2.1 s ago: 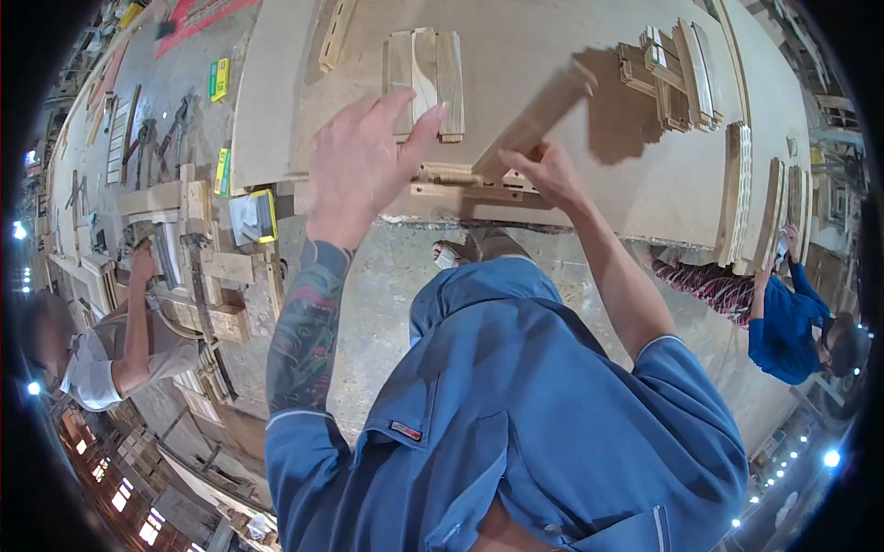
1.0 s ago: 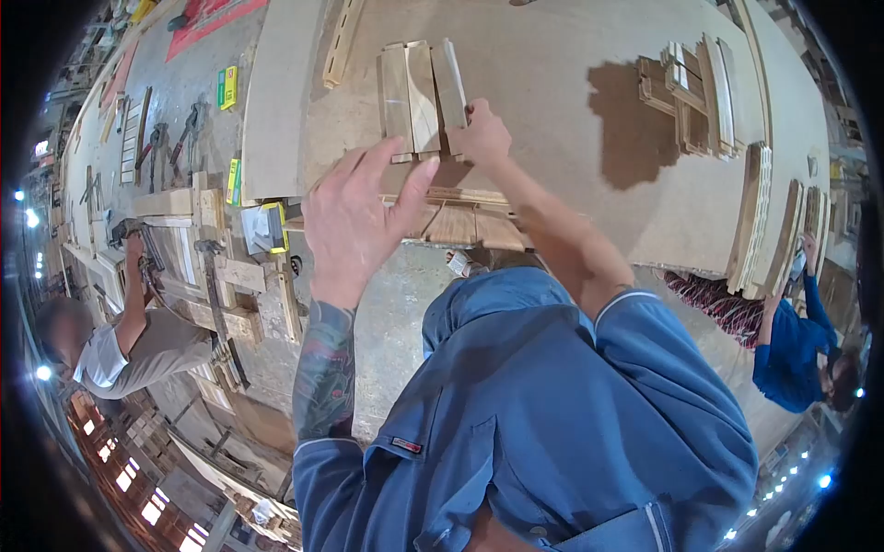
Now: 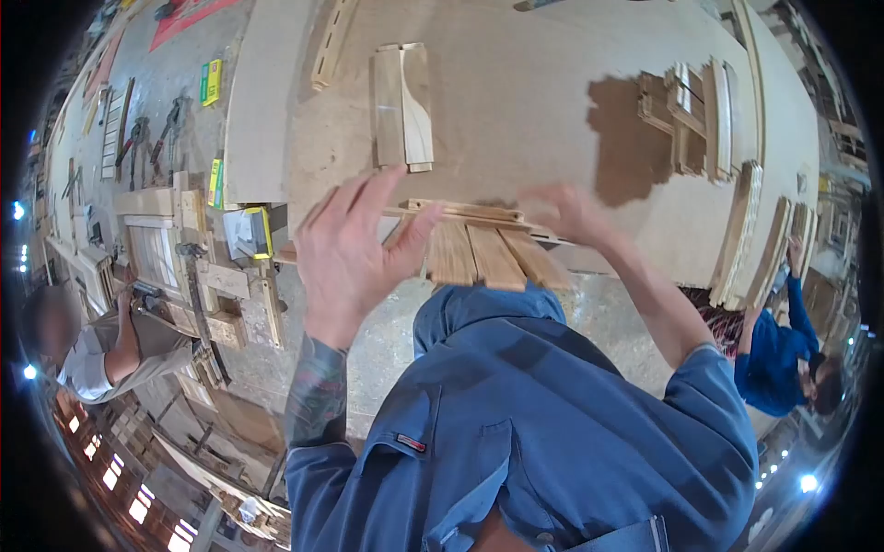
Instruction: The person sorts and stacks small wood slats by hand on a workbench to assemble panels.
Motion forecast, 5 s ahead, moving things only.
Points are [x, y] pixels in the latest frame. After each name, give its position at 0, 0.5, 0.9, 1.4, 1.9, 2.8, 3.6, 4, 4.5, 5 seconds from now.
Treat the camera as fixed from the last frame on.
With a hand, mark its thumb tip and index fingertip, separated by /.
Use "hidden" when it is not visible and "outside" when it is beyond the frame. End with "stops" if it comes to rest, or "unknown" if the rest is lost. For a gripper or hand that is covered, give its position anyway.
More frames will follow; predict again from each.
slotted wooden rail (first panel base): [456, 218] [456, 218] [456, 218] [456, 218] [456, 218] [456, 218] [431, 241] [333, 151] [293, 82] outside
tan wood slat: [452, 253] [452, 253] hidden hidden hidden hidden hidden [379, 215] [335, 157] [344, 24]
brown wood slat: [495, 257] [495, 257] hidden hidden hidden hidden hidden [401, 212] [342, 150] [367, 20]
two-tone wood slat: [416, 105] [415, 111] [628, 235] [598, 277] [554, 268] hidden hidden [426, 210] [383, 143] [388, 17]
plain wood slat: [389, 106] [389, 106] [389, 106] [389, 106] [389, 106] [634, 266] [559, 289] [418, 223] [333, 118] outside
long slotted wooden rail: [334, 39] [334, 39] [334, 39] [334, 39] [334, 39] [334, 39] [334, 39] [334, 39] outside outside
left hand: [432, 205]/[395, 166] [424, 206]/[398, 172] [628, 272]/[619, 225] [620, 260]/[596, 217] [579, 286]/[545, 239] [590, 289]/[553, 221] [300, 360]/[317, 302] [335, 272]/[359, 251] [305, 199]/[320, 200] [298, 49]/[319, 53]
right hand: [532, 223]/[519, 192] [436, 129]/[450, 118] [564, 230]/[565, 215] [563, 253]/[556, 246] [537, 201]/[526, 178] [572, 237]/[570, 223] [554, 238]/[549, 225] [417, 98]/[404, 78] [330, 39]/[340, 33] [388, 13]/outside

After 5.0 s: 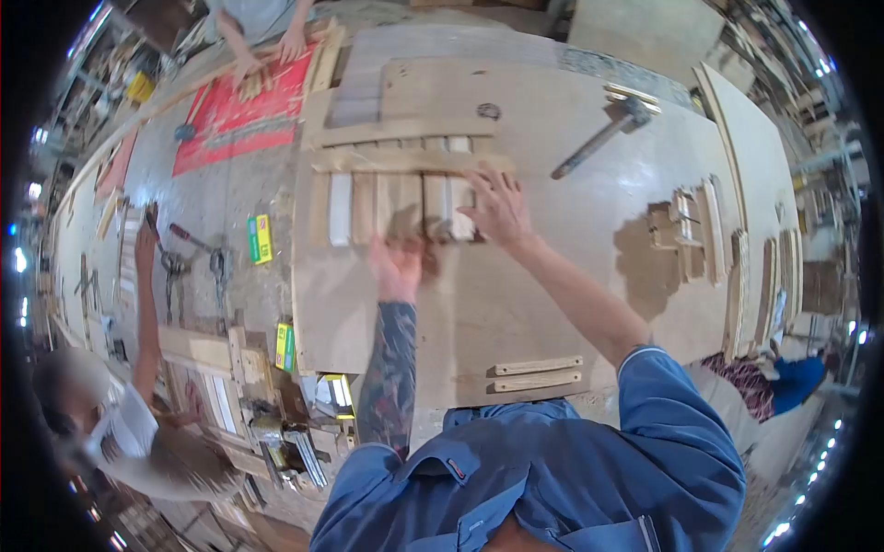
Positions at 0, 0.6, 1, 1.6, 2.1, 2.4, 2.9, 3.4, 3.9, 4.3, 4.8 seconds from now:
slotted wooden rail (first panel base): [412, 161] [449, 95] [449, 95] hidden hidden hidden hidden hidden hidden hidden hidden
long slotted wooden rail: hidden [743, 298] [741, 300] [619, 339] [384, 237] [540, 384] [557, 379] [551, 386] stops
long slotted wooden rail: hidden [749, 298] [741, 300] [603, 339] [397, 211] stops
stack of pale wood slats: hidden hidden hidden hidden hidden hidden [705, 235] [708, 229] [543, 290] [514, 270] [512, 262]
stack of tan wood slats: hidden hidden hidden hidden hidden hidden [718, 235] [724, 227] [615, 288] [584, 266] [578, 270]
left hand: [373, 232]/[384, 229] [541, 315]/[534, 311] [699, 341]/[691, 327] [575, 389]/[562, 365] [382, 299]/[353, 298] [489, 387]/[480, 375] [510, 392]/[515, 373] [720, 256]/[706, 258] [555, 325]/[542, 306] [536, 297]/[503, 283] [516, 292]/[490, 277]
right hand: [466, 209]/[465, 174] [699, 357]/[708, 355] [718, 356]/[728, 354] [663, 375]/[662, 369] [592, 396]/[594, 377] [588, 382]/[597, 347] [595, 374]/[598, 364] [729, 254]/[720, 259] [622, 311]/[611, 308] [575, 294]/[598, 274] [565, 294]/[582, 291]

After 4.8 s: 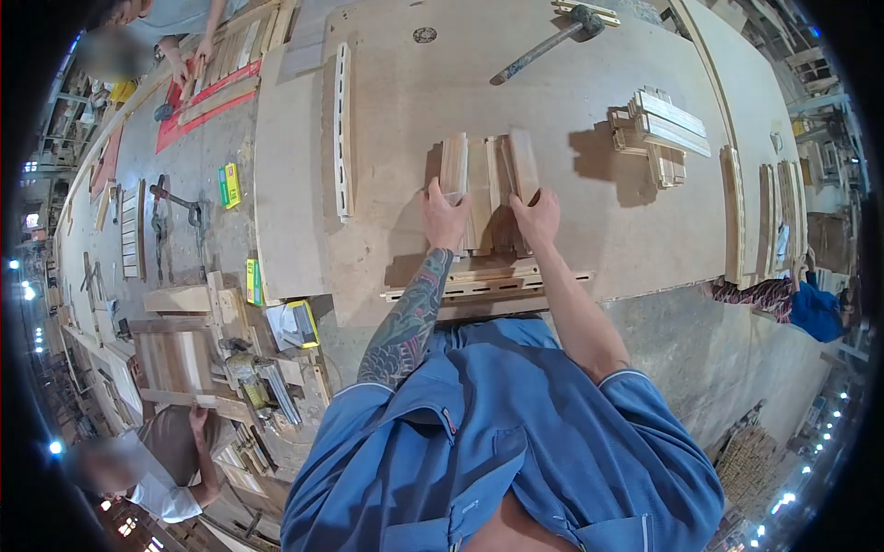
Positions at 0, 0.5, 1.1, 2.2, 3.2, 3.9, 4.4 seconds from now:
stack of pale wood slats: [454, 168] [398, 175] [403, 176] hidden hidden hidden hidden
stack of tan wood slats: [524, 168] [582, 166] [561, 170] hidden hidden hidden hidden
whitish wood slat: hidden [523, 185] [523, 185] [523, 185] [521, 192] [459, 235] [450, 294]
left hand: [458, 196]/[431, 183] [418, 192]/[391, 195] [409, 194]/[390, 177] [433, 285]/[418, 259] [468, 301]/[446, 272] [433, 281]/[422, 235] [447, 285]/[428, 235]
right hand: [514, 197]/[535, 194] [571, 194]/[587, 193] [565, 187]/[564, 185] [408, 310]/[398, 299] [506, 244]/[522, 217] [441, 282]/[440, 263] [446, 306]/[441, 295]

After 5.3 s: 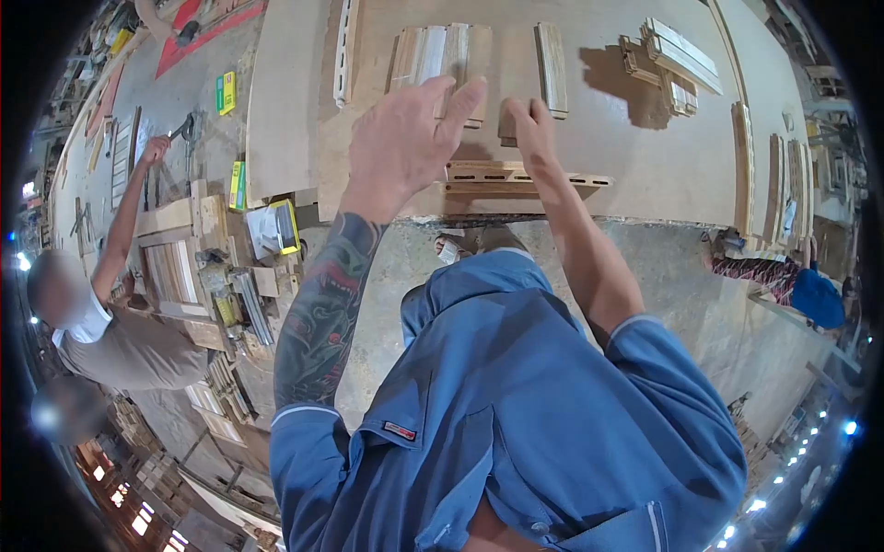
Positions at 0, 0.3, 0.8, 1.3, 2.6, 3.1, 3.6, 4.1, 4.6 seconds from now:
tan wood slat: [512, 117] [519, 145] [479, 161] hidden hidden hidden hidden hidden hidden
reddish wood slat: [406, 58] [406, 58] [406, 58] [406, 58] [406, 58] [473, 51] [456, 62] [586, 135] [533, 172]
tan wood slat: [478, 62] [478, 62] [478, 62] [478, 62] [479, 63] [539, 67] stops
left hand: [483, 94]/[447, 92] [482, 96]/[444, 96] [484, 96]/[450, 85] [484, 119]/[434, 95] [523, 100]/[468, 67] [536, 112]/[499, 78] [533, 112]/[507, 92] [559, 136]/[517, 98] [545, 108]/[520, 99]
right hand: [495, 109]/[503, 111] [478, 166]/[481, 149] [481, 186]/[469, 170] [542, 84]/[568, 74] [474, 114]/[472, 81] [458, 100]/[451, 58] [451, 107]/[460, 71] [537, 156]/[532, 138] [520, 186]/[514, 177]

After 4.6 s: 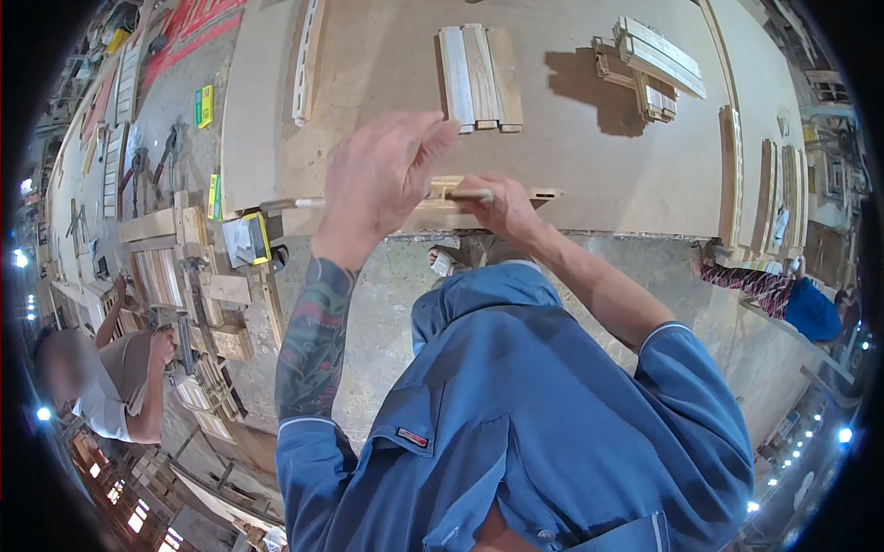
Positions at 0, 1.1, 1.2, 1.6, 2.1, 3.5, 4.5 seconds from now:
tan wood slat: [506, 79] [539, 175] [534, 187] hidden hidden hidden [513, 192]
white wood slat: [457, 77] [457, 77] [457, 77] [457, 77] [383, 115] [554, 190] [554, 190]
pale grained wood slat: [481, 75] [481, 75] [481, 75] [481, 75] [481, 75] [456, 62] [577, 182]
left hand: [452, 135]/[436, 124] [507, 141]/[474, 128] [506, 141]/[472, 130] [570, 148]/[531, 120] [559, 157]/[512, 120] [575, 150]/[514, 125] [484, 122]/[444, 116]
right hand: [466, 204]/[459, 195] [511, 197]/[510, 178] [506, 203]/[499, 189] [512, 206]/[492, 197] [410, 137]/[393, 112] [465, 89]/[484, 76] [556, 199]/[556, 187]

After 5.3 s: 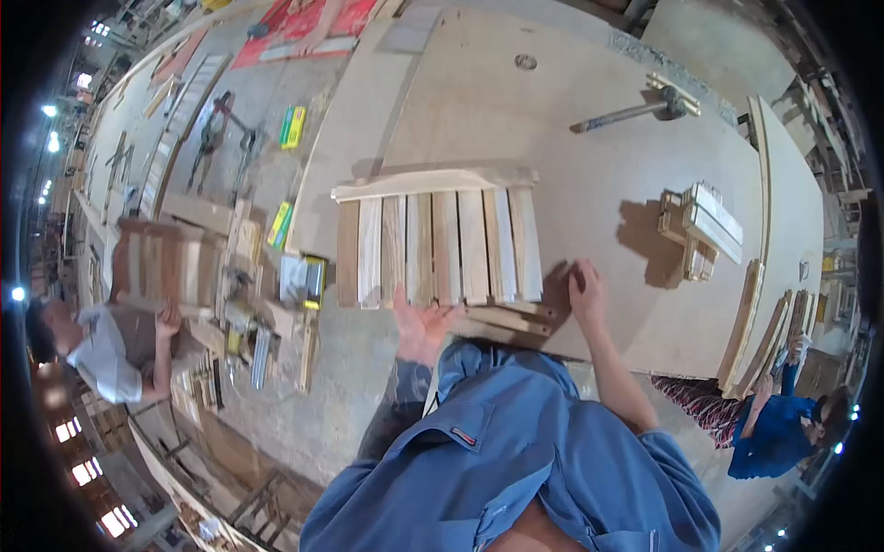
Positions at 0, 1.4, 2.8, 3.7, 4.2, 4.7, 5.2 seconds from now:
long slotted wooden rail: [435, 181] [687, 89] hidden hidden hidden hidden hidden
long slotted wooden rail: hidden [706, 317] [502, 318] stops
long slotted wooden rail: hidden [696, 319] [425, 98] stops
stack of pale wood slats: hidden hidden [714, 232] [696, 206] [526, 214] [503, 188] [515, 192]
stack of pale wood slats: hidden hidden [723, 217] [713, 224] [589, 232] [597, 227] [602, 225]
left hand: [396, 278]/[429, 284] [685, 344]/[685, 320] [470, 319]/[483, 306] [654, 216]/[645, 207] [512, 241]/[478, 213] [505, 213]/[479, 194] [504, 212]/[482, 195]
right hand: [573, 280]/[577, 261] [667, 364]/[668, 360] [569, 345]/[571, 326] [668, 236]/[657, 232] [583, 261]/[603, 255] [574, 249]/[590, 255] [583, 247]/[599, 248]

